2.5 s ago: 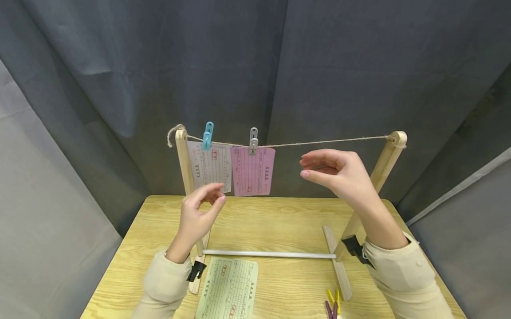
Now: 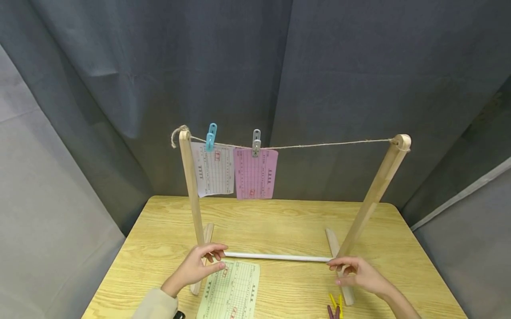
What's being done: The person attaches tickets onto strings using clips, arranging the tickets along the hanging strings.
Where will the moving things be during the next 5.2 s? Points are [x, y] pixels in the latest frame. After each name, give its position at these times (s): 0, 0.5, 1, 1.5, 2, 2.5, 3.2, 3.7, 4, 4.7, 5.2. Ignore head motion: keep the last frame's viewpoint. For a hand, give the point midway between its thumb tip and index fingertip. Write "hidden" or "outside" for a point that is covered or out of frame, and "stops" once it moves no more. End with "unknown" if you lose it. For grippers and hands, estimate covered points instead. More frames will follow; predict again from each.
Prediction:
light green ticket: [239, 294] [239, 294] [239, 294] [239, 294] [239, 294] [239, 294] [239, 294] [239, 294] [242, 292] [242, 287] [243, 280]
yellow clip: [338, 304] [338, 304] [338, 304] [338, 304] [338, 304] [331, 305] [329, 305] [327, 303] [327, 301] [328, 295] [330, 290]
left hand: [235, 254] [237, 260] [242, 267] [245, 270] [247, 268] [246, 268] [248, 275] [246, 279] [243, 278] [242, 268] [244, 265]
right hand: [337, 269] [340, 280] [342, 289] [338, 298] [335, 301] [330, 299] [334, 296] [335, 297] [335, 295] [336, 290] [338, 284]

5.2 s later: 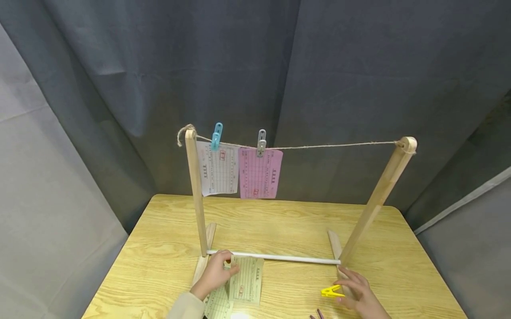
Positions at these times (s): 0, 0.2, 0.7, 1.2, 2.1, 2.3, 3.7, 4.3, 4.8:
light green ticket: [246, 279] [248, 274] [250, 269] [253, 264] [261, 254] [265, 248] [291, 219] [295, 205] [302, 195]
yellow clip: [332, 292] [332, 288] [334, 278] [335, 268] [336, 255] [335, 250] [346, 198] [354, 177] [355, 155]
left hand: [246, 265] [246, 264] [248, 260] [252, 250] [257, 242] [259, 239] [284, 207] [287, 193] [292, 183]
right hand: [340, 286] [340, 283] [341, 272] [342, 263] [345, 250] [344, 245] [358, 193] [365, 170] [366, 151]

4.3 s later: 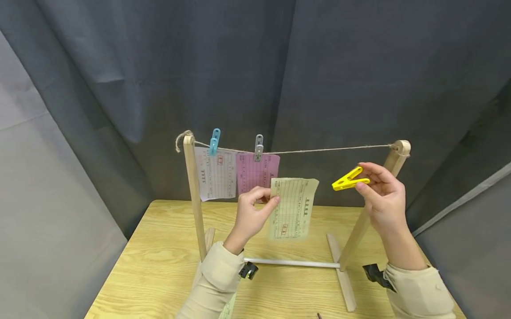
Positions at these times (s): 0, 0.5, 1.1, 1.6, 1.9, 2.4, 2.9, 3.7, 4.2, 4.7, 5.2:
light green ticket: [292, 208] [300, 198] [302, 190] [302, 188] [301, 187] [302, 187] [301, 188] [300, 188] [304, 185] stops
yellow clip: [350, 180] [351, 159] [339, 144] [325, 137] [320, 139] [313, 146] [309, 151] stops
left hand: [284, 197] [290, 187] [294, 178] [294, 176] [295, 175] [295, 174] [294, 175] [294, 175] [290, 176] [283, 183] [270, 197]
right hand: [361, 173] [361, 154] [350, 140] [335, 136] [329, 138] [321, 141] [316, 148] [315, 144] [326, 147] [336, 164] [338, 184]

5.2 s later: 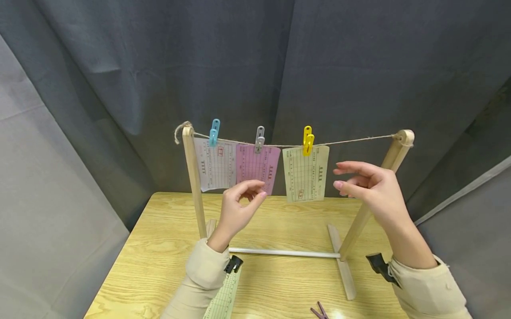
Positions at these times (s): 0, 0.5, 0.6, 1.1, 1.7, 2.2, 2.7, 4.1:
left hand: [272, 189] [253, 207] [250, 209] [239, 221] [234, 236] [232, 247] [231, 254] [230, 263]
right hand: [340, 175] [338, 199] [337, 203] [333, 224] [331, 245] [326, 262] [322, 278] [318, 293]

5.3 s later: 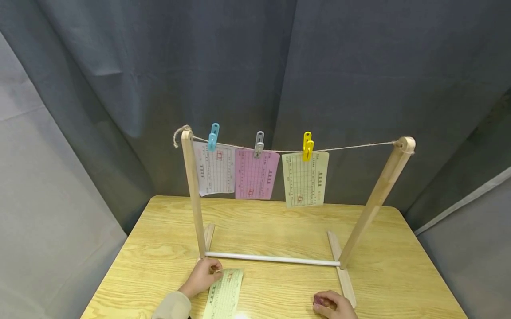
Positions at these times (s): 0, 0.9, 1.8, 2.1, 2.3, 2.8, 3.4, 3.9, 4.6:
light green ticket: [224, 296] [237, 286] [256, 271] [265, 266] [269, 261] [280, 251] [288, 243] [298, 238] [308, 229]
purple clip: [319, 303] [324, 290] [329, 265] [331, 257] [331, 252] [335, 233] [337, 213] [343, 200] [358, 182]
left hand: [231, 270] [245, 259] [264, 248] [270, 242] [274, 238] [281, 229] [289, 218] [298, 213] [306, 203]
right hand: [320, 296] [328, 276] [334, 254] [336, 247] [337, 243] [342, 226] [343, 208] [349, 194] [366, 178]

